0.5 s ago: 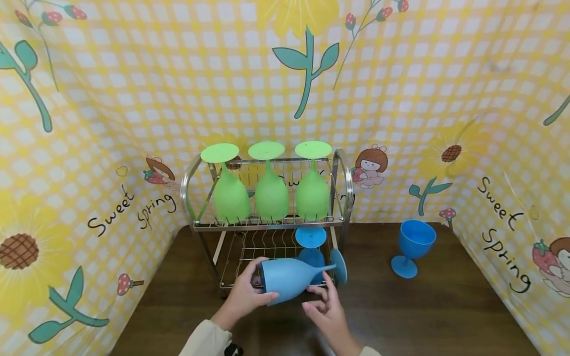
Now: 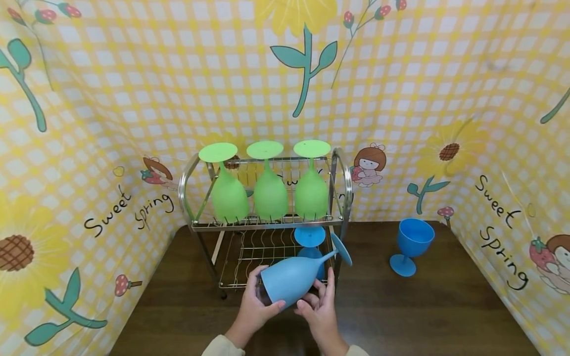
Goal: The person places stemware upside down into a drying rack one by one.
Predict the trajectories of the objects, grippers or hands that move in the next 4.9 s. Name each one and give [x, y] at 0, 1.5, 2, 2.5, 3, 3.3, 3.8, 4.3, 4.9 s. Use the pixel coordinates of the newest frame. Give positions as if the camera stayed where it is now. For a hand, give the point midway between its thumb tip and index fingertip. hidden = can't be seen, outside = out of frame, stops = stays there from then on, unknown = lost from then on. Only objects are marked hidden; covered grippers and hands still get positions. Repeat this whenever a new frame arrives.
light blue plastic goblet: [297, 276] [301, 288] [297, 287] [286, 274] [285, 266] [285, 265] [283, 264] [283, 260] [280, 258]
left hand: [268, 279] [253, 287] [201, 265] [200, 250] [194, 247] stops
right hand: [307, 278] [299, 281] [294, 279] [279, 268] [276, 261] [277, 259] [273, 258] [275, 252] [271, 253]

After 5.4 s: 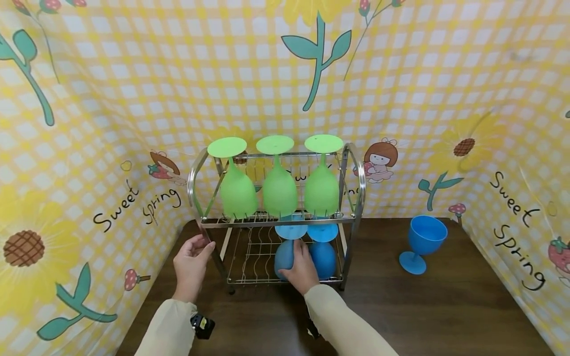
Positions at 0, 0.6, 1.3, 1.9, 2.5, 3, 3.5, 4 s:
left hand: [202, 238] [203, 239] [196, 238] [232, 269] [284, 288] [321, 307] [325, 306] [318, 307]
right hand: [278, 250] [279, 257] [293, 270] [336, 267] [397, 259] [425, 255] [426, 235] [419, 227]

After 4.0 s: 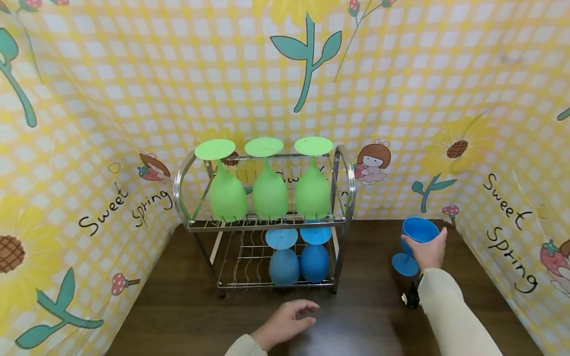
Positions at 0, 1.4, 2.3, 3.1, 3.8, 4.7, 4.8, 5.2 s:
bright blue plastic goblet: [415, 244] [348, 304] [326, 312] [323, 313] [330, 298] [325, 299] [325, 298] [311, 301]
left hand: [309, 312] [308, 290] [298, 301] [301, 307] [299, 306] [286, 314] [269, 296] [223, 269]
right hand: [412, 229] [339, 293] [309, 309] [303, 315] [338, 292] [321, 287] [322, 286] [303, 294]

